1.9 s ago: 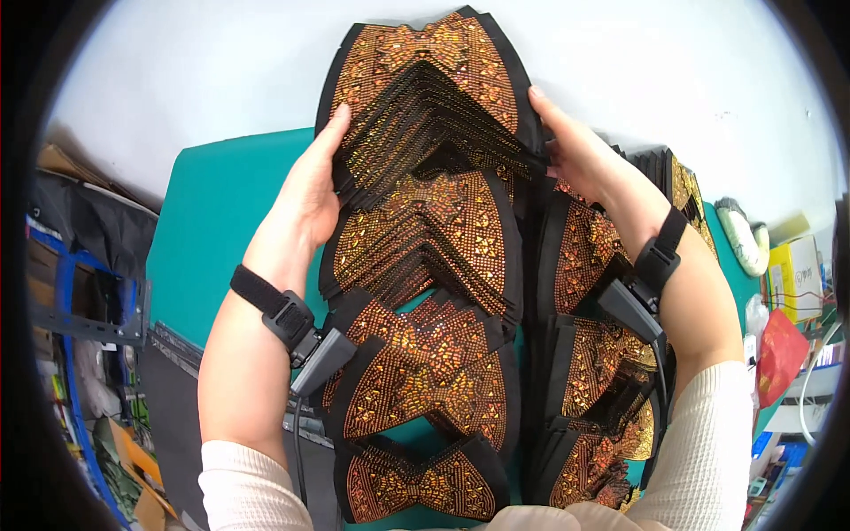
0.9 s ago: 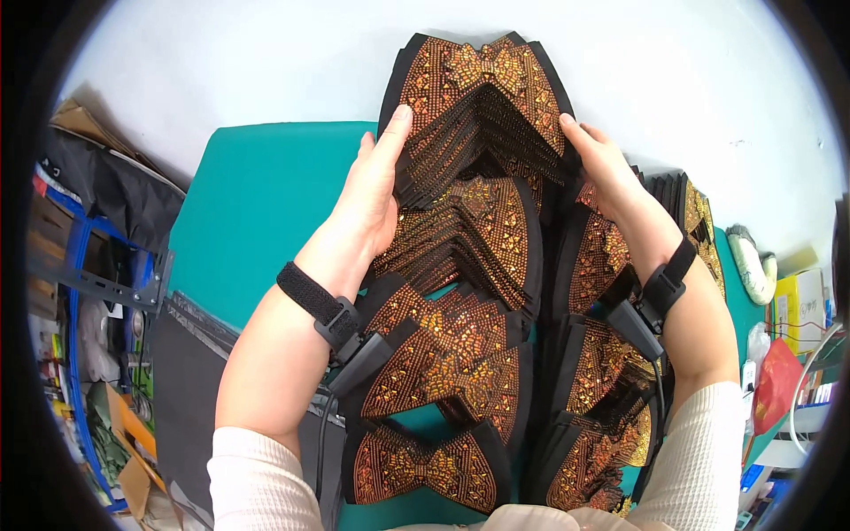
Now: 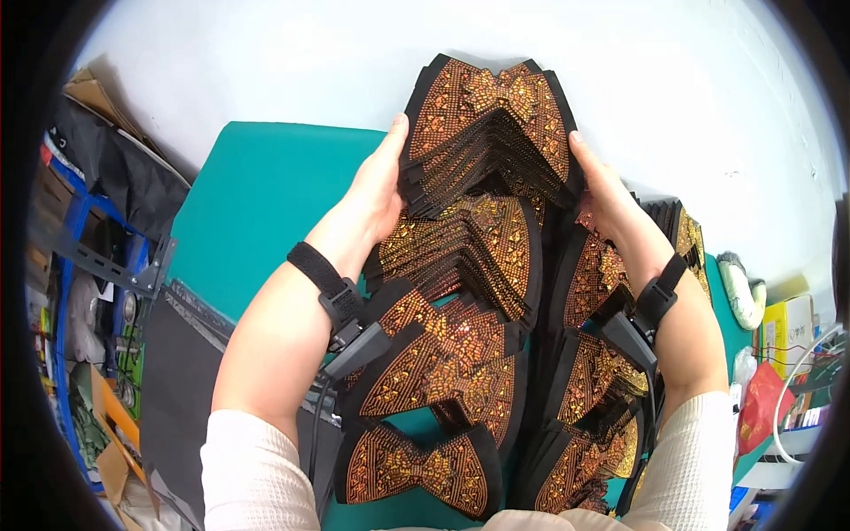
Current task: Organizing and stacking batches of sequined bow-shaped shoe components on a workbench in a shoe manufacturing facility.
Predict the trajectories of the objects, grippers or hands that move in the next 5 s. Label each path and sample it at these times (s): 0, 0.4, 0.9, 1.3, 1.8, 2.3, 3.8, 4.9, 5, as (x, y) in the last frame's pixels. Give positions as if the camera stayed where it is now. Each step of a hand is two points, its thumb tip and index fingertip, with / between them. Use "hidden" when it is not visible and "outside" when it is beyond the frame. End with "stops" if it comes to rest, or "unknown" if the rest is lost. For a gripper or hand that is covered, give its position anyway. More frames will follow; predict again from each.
stack of gold sequined bow-shaped shoe pieces: (494, 122) (496, 125) (492, 118) (467, 96) (262, 160) (272, 195) (300, 165) (310, 143) (315, 144)
left hand: (400, 119)/(427, 131) (426, 114)/(441, 130) (426, 119)/(443, 133) (381, 95)/(405, 98) (210, 191)/(228, 189) (234, 203)/(248, 201) (291, 172)/(302, 186) (311, 152)/(326, 167) (304, 153)/(317, 169)
right hand: (572, 135)/(564, 156) (570, 131)/(554, 150) (556, 132)/(553, 142) (549, 108)/(546, 111) (298, 173)/(332, 178) (297, 208)/(352, 195) (333, 231)/(335, 179) (344, 204)/(335, 157) (345, 200)/(336, 151)

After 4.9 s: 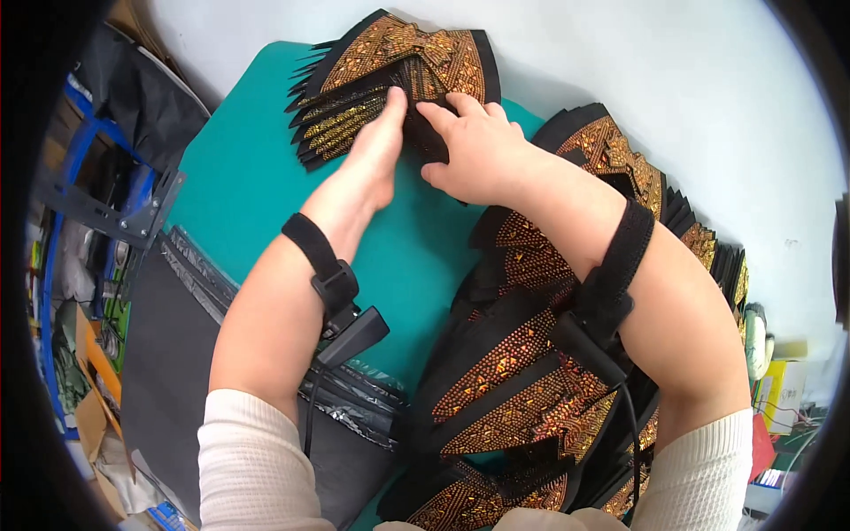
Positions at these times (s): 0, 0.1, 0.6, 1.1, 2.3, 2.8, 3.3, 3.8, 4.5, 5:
stack of gold sequined bow-shaped shoe pieces: (398, 80) (404, 82) (391, 84) (377, 85) (385, 83) stops
stack of copper sequined bow-shaped shoe pieces: (485, 500) (485, 500) (485, 500) (485, 500) (485, 500) (482, 500) (486, 489) (488, 494) (491, 486) outside
left hand: (400, 91)/(402, 115) (390, 89)/(390, 115) (436, 108)/(409, 101) (389, 127)/(383, 134) outside/(339, 513) (403, 512)/(376, 466) (421, 488)/(401, 459) (415, 486)/(419, 481) (430, 495)/(436, 477) outside/(393, 525)
right hand: (438, 169)/(432, 104) (441, 163)/(437, 97) (449, 117)/(472, 90) (438, 149)/(407, 94) outside/(626, 516) (546, 508)/(532, 481) (551, 498)/(533, 480) (531, 500)/(513, 484) (535, 487)/(512, 470) outside

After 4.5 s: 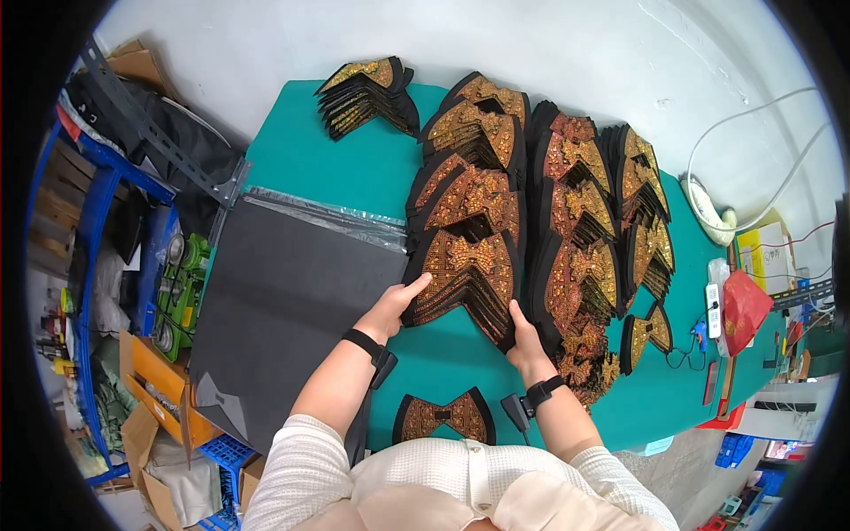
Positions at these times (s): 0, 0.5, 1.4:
stack of copper sequined bow-shaped shoe pieces: (467, 276) (447, 308) (346, 140)
left hand: (427, 277)/(435, 290) (405, 302)/(409, 309) (315, 153)/(324, 155)
right hand: (512, 302)/(497, 306) (509, 336)/(487, 336) (401, 151)/(395, 159)

